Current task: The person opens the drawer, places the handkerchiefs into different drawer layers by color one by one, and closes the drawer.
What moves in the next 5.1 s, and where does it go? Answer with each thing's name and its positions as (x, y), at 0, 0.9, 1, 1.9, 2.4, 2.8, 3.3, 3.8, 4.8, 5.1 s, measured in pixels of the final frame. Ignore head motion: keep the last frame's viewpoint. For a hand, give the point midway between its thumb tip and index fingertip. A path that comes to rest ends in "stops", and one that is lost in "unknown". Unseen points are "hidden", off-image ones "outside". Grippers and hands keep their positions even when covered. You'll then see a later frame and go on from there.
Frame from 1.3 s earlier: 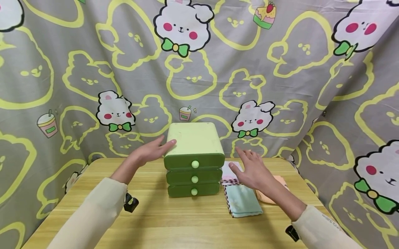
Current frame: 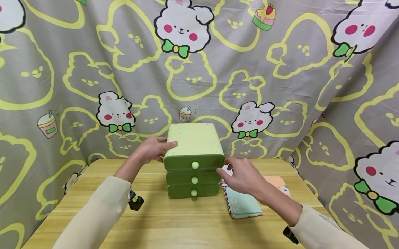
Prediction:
green drawer with round knob: (195, 163) (195, 163) (195, 163) (194, 162) (194, 163) (194, 162) (194, 164) (194, 170) (196, 190) (196, 193)
right hand: (221, 170) (196, 178) (194, 176) (192, 166) (193, 165) (193, 164) (193, 167) (192, 175) (194, 197) (194, 200)

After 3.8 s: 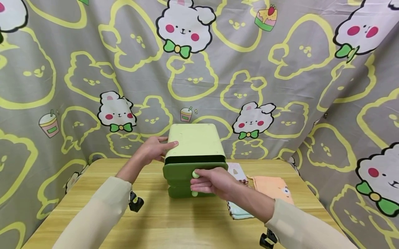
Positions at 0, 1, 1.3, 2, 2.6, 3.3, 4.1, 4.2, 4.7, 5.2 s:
green drawer with round knob: (195, 170) (196, 191) (197, 193) (197, 197) stops
right hand: (193, 175) (195, 197) (194, 201) (195, 205) (195, 208) (213, 208) (245, 153) (252, 149) (275, 158) (288, 170)

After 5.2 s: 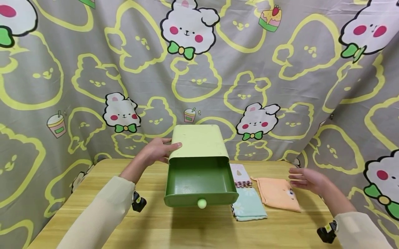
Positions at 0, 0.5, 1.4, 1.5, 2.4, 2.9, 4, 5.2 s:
folded orange handkerchief: (279, 194) (279, 194) (279, 194) (279, 194) (276, 193) (275, 192) (274, 185) (267, 169)
right hand: (293, 172) (295, 183) (294, 190) (294, 190) (289, 189) (288, 191) (286, 181) (277, 163)

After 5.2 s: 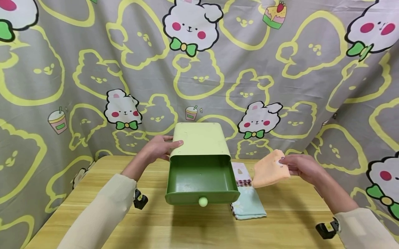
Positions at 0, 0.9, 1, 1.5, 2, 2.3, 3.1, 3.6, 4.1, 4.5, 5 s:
folded orange handkerchief: (271, 170) (262, 154) (261, 153) (250, 145) (238, 145) (228, 146) (201, 153) (201, 164) (201, 168) (207, 173) (207, 175)
right hand: (278, 162) (272, 143) (270, 140) (260, 132) (245, 132) (235, 132) (210, 137) (210, 149) (215, 159) (217, 164) (218, 170)

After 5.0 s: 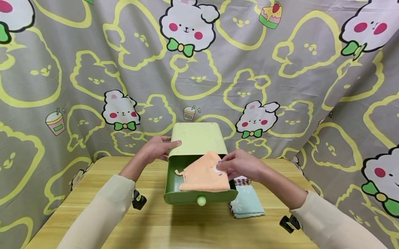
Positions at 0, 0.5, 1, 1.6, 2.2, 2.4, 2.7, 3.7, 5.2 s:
folded orange handkerchief: (205, 174) (206, 176) (204, 175) (201, 171) (201, 171) (201, 171) (200, 171) (199, 169) (202, 168)

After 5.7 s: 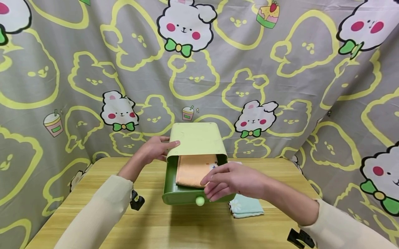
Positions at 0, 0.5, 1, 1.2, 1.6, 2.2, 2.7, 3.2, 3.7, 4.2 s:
green drawer with round knob: (199, 196) (199, 196) (199, 196) (199, 197) (199, 196) (199, 186) (197, 175) (197, 164) stops
right hand: (205, 184) (204, 209) (201, 210) (200, 211) (199, 210) (197, 196) (196, 181) (196, 168) (195, 164) (196, 165)

